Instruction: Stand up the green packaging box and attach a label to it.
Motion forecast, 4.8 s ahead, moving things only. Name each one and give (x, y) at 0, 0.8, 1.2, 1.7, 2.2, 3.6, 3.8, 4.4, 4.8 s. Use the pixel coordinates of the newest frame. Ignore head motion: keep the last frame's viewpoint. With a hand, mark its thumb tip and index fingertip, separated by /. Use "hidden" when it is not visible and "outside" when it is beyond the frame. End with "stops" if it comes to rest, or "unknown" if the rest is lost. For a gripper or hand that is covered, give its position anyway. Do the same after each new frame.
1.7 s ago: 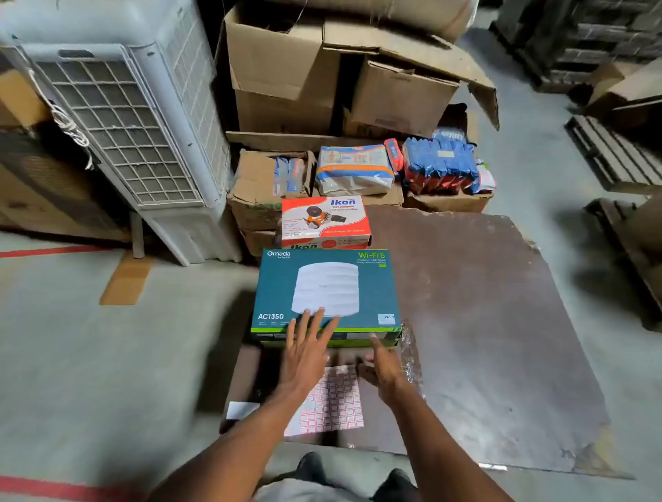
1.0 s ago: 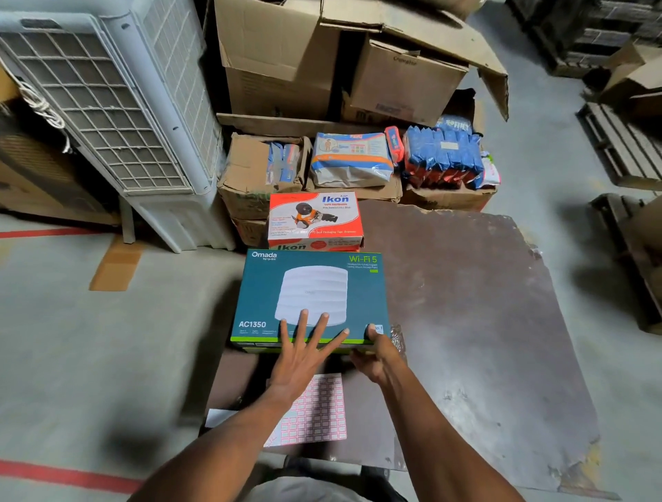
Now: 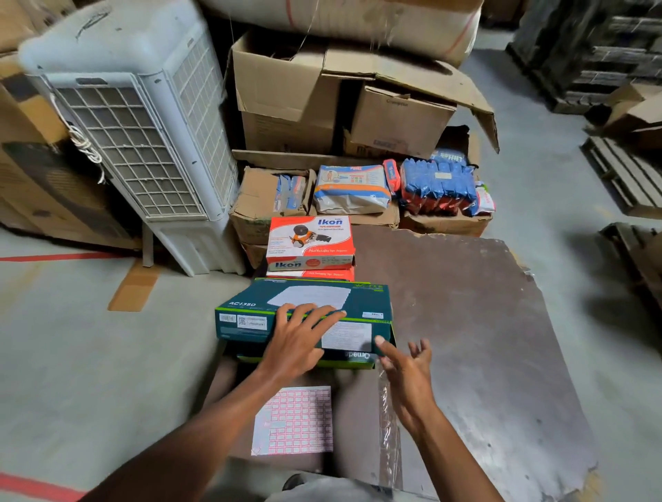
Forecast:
green Omada Wi-Fi box: (305, 314) (326, 277) (323, 290) (306, 291) stops
left hand: (315, 359)/(340, 316) (295, 290)/(282, 240) (284, 301)/(278, 266) (279, 260)/(286, 234) (284, 262)/(286, 244) (294, 255)/(294, 233) stops
right hand: (374, 341)/(419, 329) (384, 288)/(415, 239) (372, 264)/(374, 230) (352, 265)/(352, 231) (352, 277)/(343, 240) (292, 398)/(285, 400) (280, 429)/(274, 430) (261, 445)/(258, 438) (255, 440)/(261, 424)

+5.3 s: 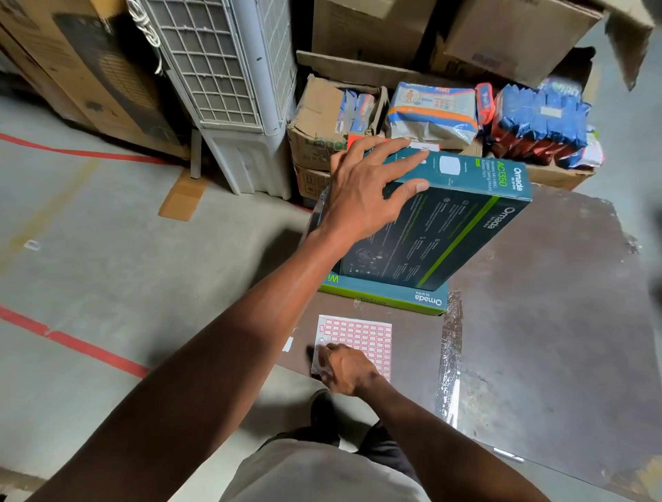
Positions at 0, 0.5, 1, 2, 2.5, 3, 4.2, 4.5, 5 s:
green Omada Wi-Fi box: (422, 221) (419, 218) (415, 226) (407, 228) (407, 227) (410, 228) (416, 231) (421, 230) (425, 231)
small red-and-white label sticker: hidden (411, 262) (446, 192) (438, 189) (435, 188) (428, 195) (433, 193) stops
left hand: (419, 177)/(418, 149) (420, 178)/(420, 150) (420, 182)/(418, 152) (414, 184)/(418, 153) (419, 183)/(419, 153) (419, 183)/(418, 152) (426, 189)/(431, 169) (430, 194)/(429, 185) (428, 199)/(432, 184)
right hand: (322, 367)/(325, 355) (414, 261)/(419, 262) (449, 191)/(450, 186) (439, 184)/(438, 151) (435, 193)/(456, 164) (434, 197)/(435, 188) (441, 196)/(442, 183) (449, 201)/(452, 184) (443, 204)/(448, 188)

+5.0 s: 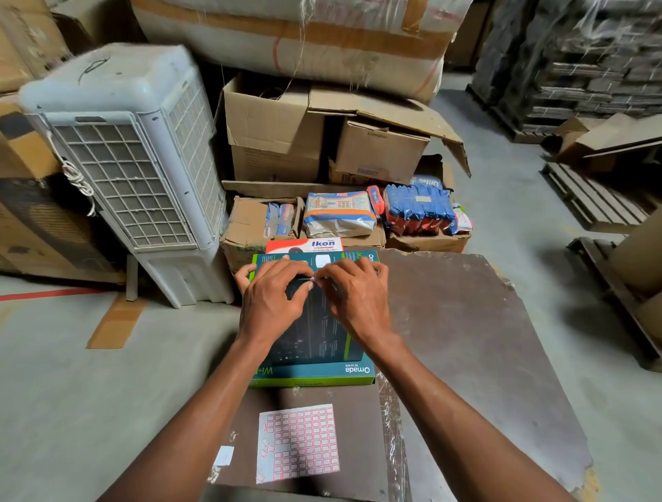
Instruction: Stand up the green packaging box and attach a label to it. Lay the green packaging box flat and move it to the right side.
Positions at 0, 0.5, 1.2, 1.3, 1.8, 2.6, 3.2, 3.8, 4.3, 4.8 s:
green Omada Wi-Fi box: (313, 308) (319, 309) (316, 310) (317, 310) (319, 310) (374, 300) (404, 327) (406, 358) (374, 354) (326, 326)
left hand: (310, 284)/(308, 273) (313, 285)/(311, 276) (303, 286)/(305, 271) (304, 287)/(305, 269) (302, 295)/(281, 258) (378, 337)/(352, 300) (369, 342)/(380, 331) (352, 346)/(337, 353) (314, 340)/(296, 342) (301, 292)/(265, 264)
right hand: (322, 285)/(322, 273) (325, 282)/(323, 272) (332, 290)/(328, 260) (330, 292)/(326, 253) (336, 293)/(328, 258) (354, 272)/(407, 252) (402, 305)/(444, 271) (457, 351)/(478, 330) (423, 347)/(437, 334) (361, 326)/(356, 332)

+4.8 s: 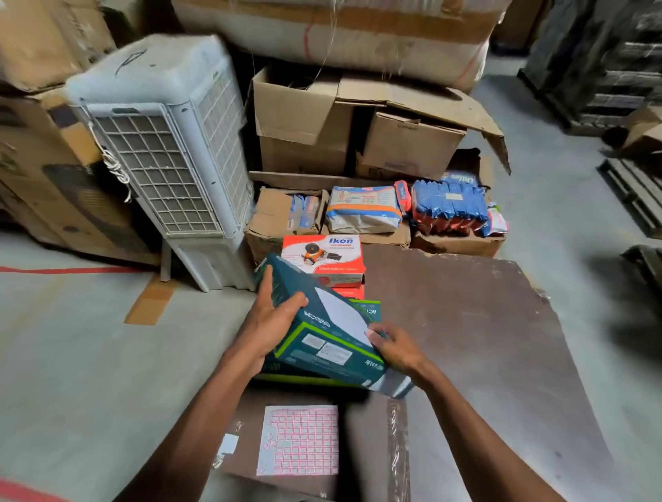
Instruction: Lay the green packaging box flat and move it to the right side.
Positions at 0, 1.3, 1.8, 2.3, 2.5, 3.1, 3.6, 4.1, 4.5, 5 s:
green Omada Wi-Fi box: (329, 331) (349, 318) (347, 320) (349, 322) (346, 320) (347, 313) (344, 311) (343, 310) (344, 309) (339, 313)
left hand: (302, 296)/(271, 264) (355, 293)/(351, 260) (334, 283)/(346, 263) (344, 291)/(347, 264) (344, 293)/(348, 270) (342, 288)/(344, 270) stops
right hand: (368, 334)/(361, 338) (364, 299)/(361, 264) (363, 297)/(361, 267) (366, 294)/(361, 265) (365, 301)/(364, 273) (283, 452)/(271, 451) (265, 466)/(250, 460) (254, 466)/(255, 450) (251, 459)/(252, 452) (346, 326)/(346, 327)

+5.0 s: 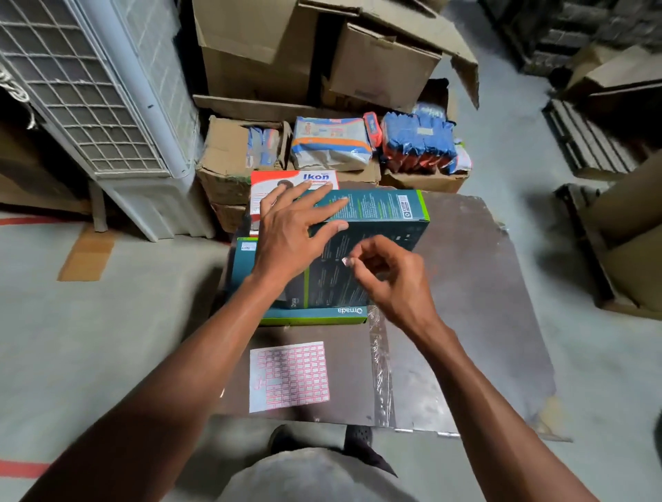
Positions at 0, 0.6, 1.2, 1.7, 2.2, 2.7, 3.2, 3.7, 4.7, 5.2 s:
green Omada Wi-Fi box: (341, 248) (342, 254) (342, 255) (340, 257) (341, 257) (345, 258) (348, 258) (350, 258) (394, 240) (410, 278)
small red-and-white label sticker: (345, 261) (356, 226) (354, 230) (351, 231) (352, 231) (352, 232) (350, 231) (352, 231) hidden hidden
left hand: (344, 220)/(343, 197) (340, 226)/(342, 201) (335, 226)/(342, 201) (335, 227)/(343, 202) (343, 228)/(342, 203) (346, 230)/(343, 204) (347, 228)/(344, 203) (351, 229)/(346, 200) (385, 278)/(349, 189) (376, 265)/(379, 249)
right hand: (353, 261)/(354, 262) (362, 224)/(362, 219) (356, 228)/(354, 225) (351, 227)/(359, 227) (357, 226)/(367, 208) (359, 233)/(360, 223) (358, 235)/(359, 222) (363, 238)/(357, 217) (367, 214)/(407, 191) (413, 249)/(446, 203)

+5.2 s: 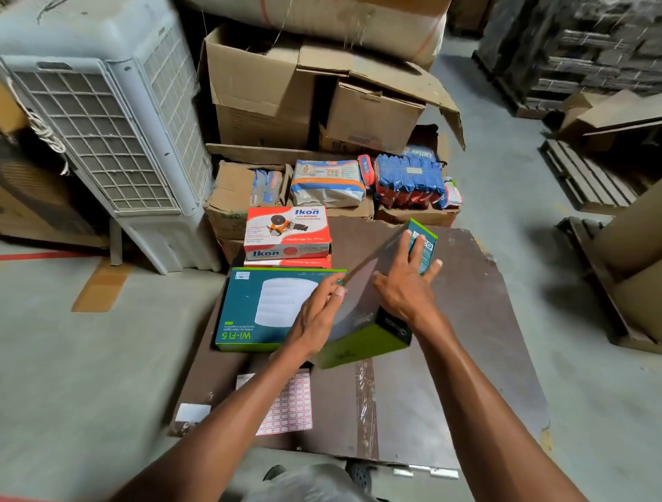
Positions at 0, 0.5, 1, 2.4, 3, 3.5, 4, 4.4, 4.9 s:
green Omada Wi-Fi box: (374, 300) (395, 317) (395, 319) (479, 308) (481, 303) (481, 304) (481, 305) (483, 302) (491, 303)
left hand: (341, 288)/(347, 274) (352, 305)/(325, 300) (350, 319)/(320, 306) (438, 327)/(430, 297) (435, 325)/(430, 294) (436, 324)/(431, 293) (437, 324)/(431, 293) (440, 313)/(431, 284) (396, 338)/(386, 313)
right hand: (376, 274)/(406, 232) (446, 315)/(460, 276) (421, 318)/(462, 286) (497, 315)/(512, 295) (500, 309)/(515, 286) (498, 310)/(514, 288) (499, 310)/(514, 288) (501, 306)/(517, 287) (428, 331)/(436, 314)

